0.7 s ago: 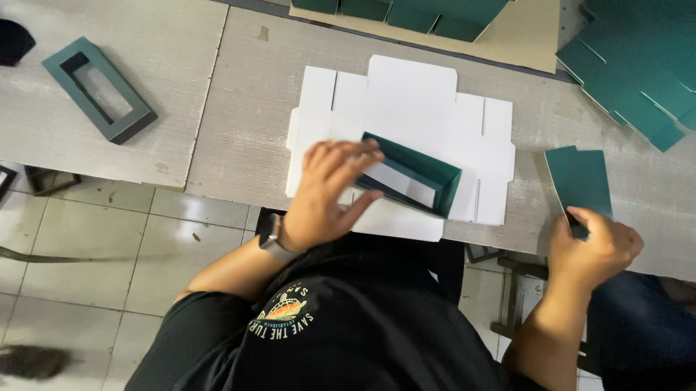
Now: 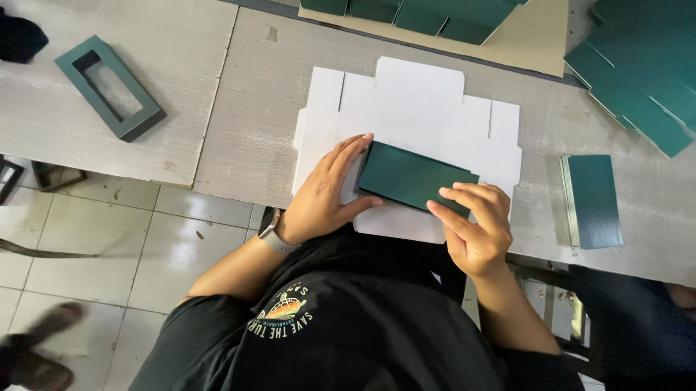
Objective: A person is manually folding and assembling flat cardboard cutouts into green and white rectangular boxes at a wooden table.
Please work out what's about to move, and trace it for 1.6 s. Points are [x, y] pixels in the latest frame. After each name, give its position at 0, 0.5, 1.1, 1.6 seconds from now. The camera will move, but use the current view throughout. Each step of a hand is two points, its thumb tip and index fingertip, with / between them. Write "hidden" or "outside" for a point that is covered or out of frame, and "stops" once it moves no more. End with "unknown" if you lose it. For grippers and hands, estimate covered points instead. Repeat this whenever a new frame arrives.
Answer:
left hand: [384, 204]/[372, 137] [373, 188]/[374, 160] [364, 195]/[357, 172] [362, 193]/[352, 166]
right hand: [444, 203]/[430, 206] [459, 207]/[441, 184] [448, 202]/[455, 176] [442, 203]/[448, 175]

